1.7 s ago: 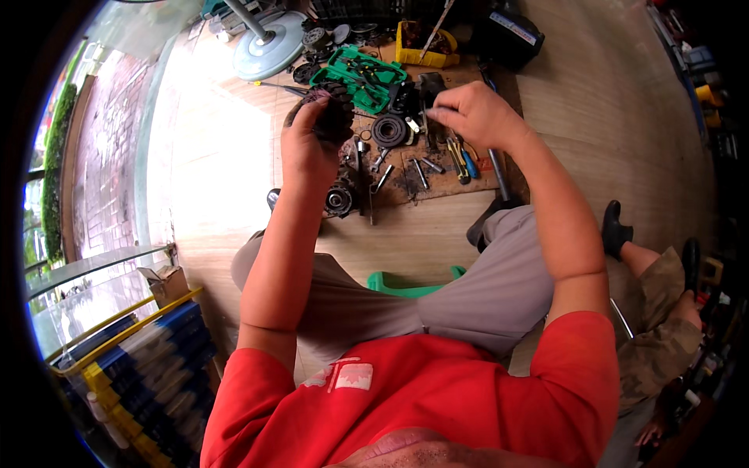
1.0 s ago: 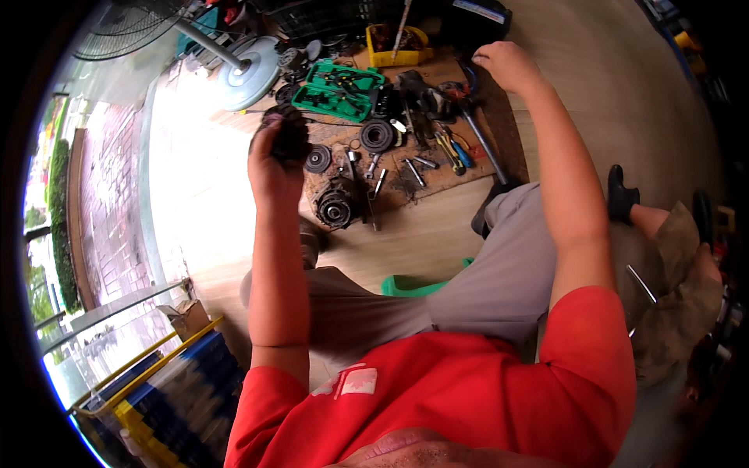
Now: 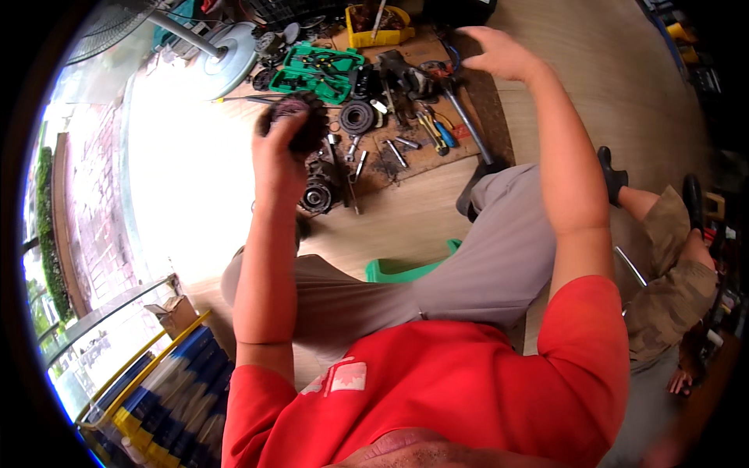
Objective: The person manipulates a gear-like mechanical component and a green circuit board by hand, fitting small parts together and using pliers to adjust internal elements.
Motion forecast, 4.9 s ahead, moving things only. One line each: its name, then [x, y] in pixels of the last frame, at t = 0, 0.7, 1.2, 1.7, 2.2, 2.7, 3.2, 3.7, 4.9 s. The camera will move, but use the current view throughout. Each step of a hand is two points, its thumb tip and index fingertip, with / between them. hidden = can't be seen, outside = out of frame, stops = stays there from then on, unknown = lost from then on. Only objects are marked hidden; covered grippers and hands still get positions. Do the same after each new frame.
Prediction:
dark gear-like rotor with copper windings: [300, 122] [340, 129] [334, 130] [336, 127] [303, 124] [315, 122] [317, 122] [319, 124] [278, 122]
left hand: [294, 115]/[298, 101] [356, 142]/[338, 107] [349, 141]/[329, 112] [350, 137]/[327, 111] [300, 115]/[306, 107] [313, 110]/[316, 104] [309, 117]/[321, 101] [337, 126]/[309, 102] [268, 118]/[282, 103]
right hand: [467, 61]/[459, 28] [376, 123]/[359, 115] [377, 116]/[380, 104] [377, 105]/[383, 93] [372, 115]/[379, 108] [369, 121]/[369, 115] [403, 90]/[407, 84] [416, 38]/[418, 30] [461, 63]/[451, 40]

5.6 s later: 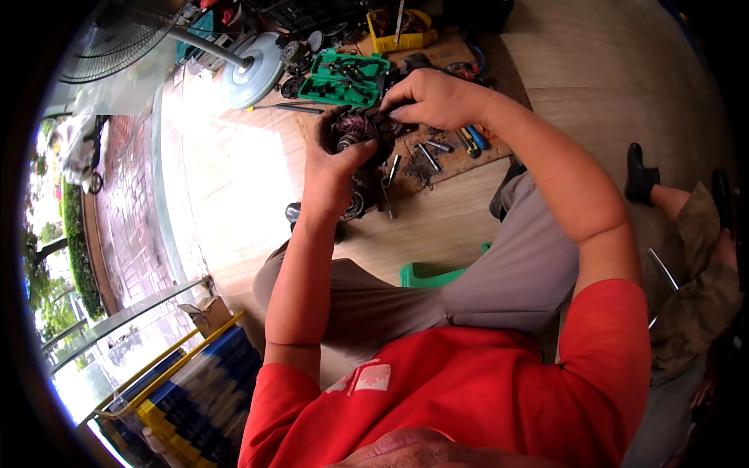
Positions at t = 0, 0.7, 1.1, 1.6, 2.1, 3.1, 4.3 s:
dark gear-like rotor with copper windings: [356, 133] [334, 129] [345, 130] [329, 128] [319, 125] [382, 159] [385, 121]
left hand: [370, 143]/[352, 110] [330, 124]/[334, 109] [366, 137]/[340, 105] [330, 124]/[329, 109] [303, 123]/[323, 106] [393, 170]/[375, 153] [358, 91]/[349, 92]
right hand: [395, 120]/[384, 113] [434, 132]/[439, 125] [439, 61]/[445, 54] [452, 28]/[450, 22] [511, 7]/[511, 6] [465, 9]/[475, 11] [474, 47]/[475, 45]

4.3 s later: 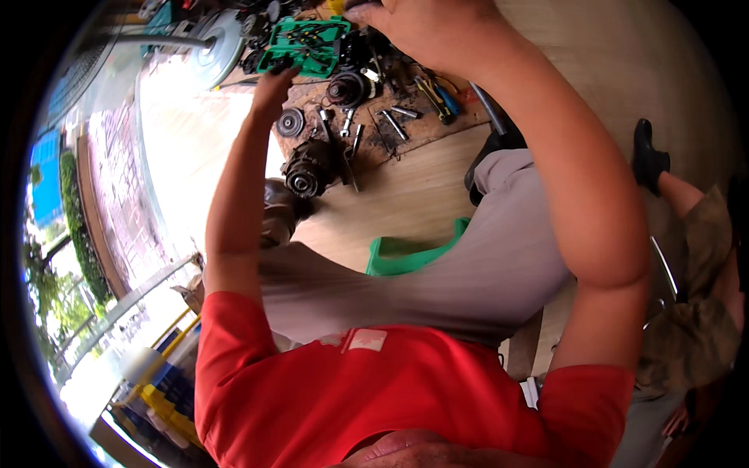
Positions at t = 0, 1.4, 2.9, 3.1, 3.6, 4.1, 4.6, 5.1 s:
thin copper wire: hidden hidden [323, 87] [318, 86] [307, 85] [311, 89] [319, 87] [308, 97]
left hand: [297, 68]/[292, 68] [212, 106]/[221, 97] [321, 108]/[323, 99] [318, 110]/[318, 97] [318, 107]/[318, 102] [323, 108]/[321, 101] [337, 115]/[334, 104] [321, 116]/[319, 108]
right hand: [359, 9]/[367, 4] [324, 138]/[325, 131] [304, 46]/[321, 58] [295, 77]/[311, 78] [299, 79]/[308, 77] [301, 77]/[313, 76] [308, 80]/[319, 83] [302, 87]/[318, 85]

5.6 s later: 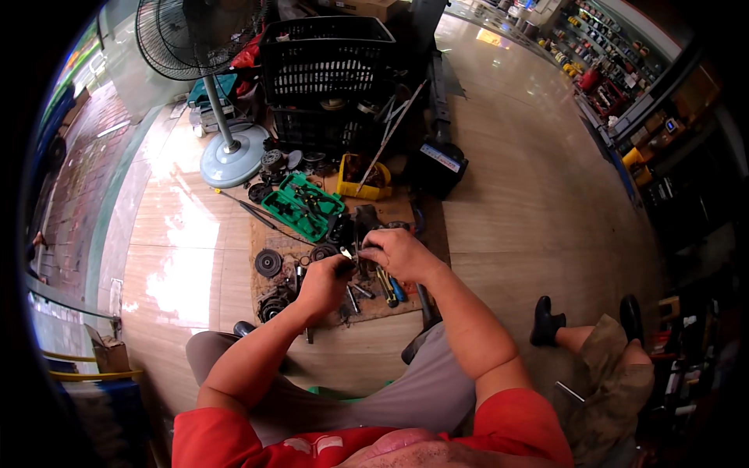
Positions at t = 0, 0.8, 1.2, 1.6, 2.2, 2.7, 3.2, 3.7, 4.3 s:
thin copper wire: [356, 257] [365, 254] [369, 243] stops
right hand: [362, 255]/[367, 250] [369, 244]/[370, 248] [376, 228]/[375, 230] [383, 223]/[381, 230] [382, 216]/[381, 215] [372, 222]/[371, 222] [375, 223]/[379, 224] [383, 215]/[382, 222] [383, 214]/[384, 221]

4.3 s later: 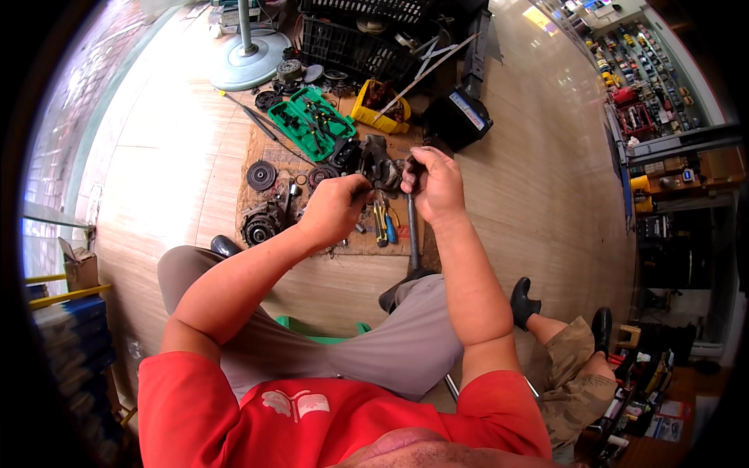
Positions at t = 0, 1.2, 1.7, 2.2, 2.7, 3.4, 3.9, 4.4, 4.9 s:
thin copper wire: [391, 175] [386, 177] [381, 177] [374, 176] [382, 185] [379, 184] [380, 184] [387, 183] [381, 186]
right hand: [416, 148]/[415, 156] [405, 152]/[399, 152] [396, 156]/[393, 159] [388, 160]/[387, 159] [396, 155]/[395, 156] [387, 159]/[388, 161] [389, 161]/[387, 161] [401, 151]/[401, 152] [386, 160]/[389, 161]

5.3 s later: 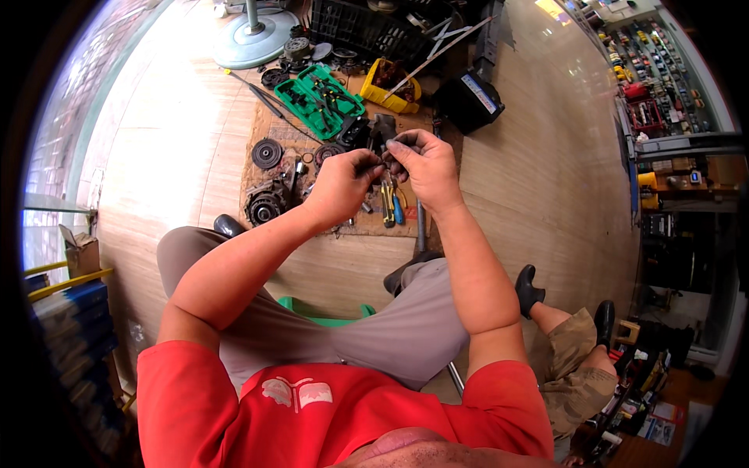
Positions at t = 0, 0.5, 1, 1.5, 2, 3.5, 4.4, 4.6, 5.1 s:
left hand: [379, 169]/[377, 165] [380, 170]/[377, 166] [379, 170]/[376, 169] [379, 171]/[376, 169] [382, 170]/[380, 174] [333, 103]/[338, 105] [285, 69]/[291, 65] [257, 56]/[264, 52] [259, 51]/[268, 46]
right hand: [391, 142]/[393, 144] [400, 137]/[401, 138] [391, 144]/[394, 142] [385, 153]/[389, 145] [392, 152]/[393, 144] [384, 166]/[391, 143] [397, 166]/[398, 161] [405, 172]/[406, 166] [390, 196]/[389, 163]

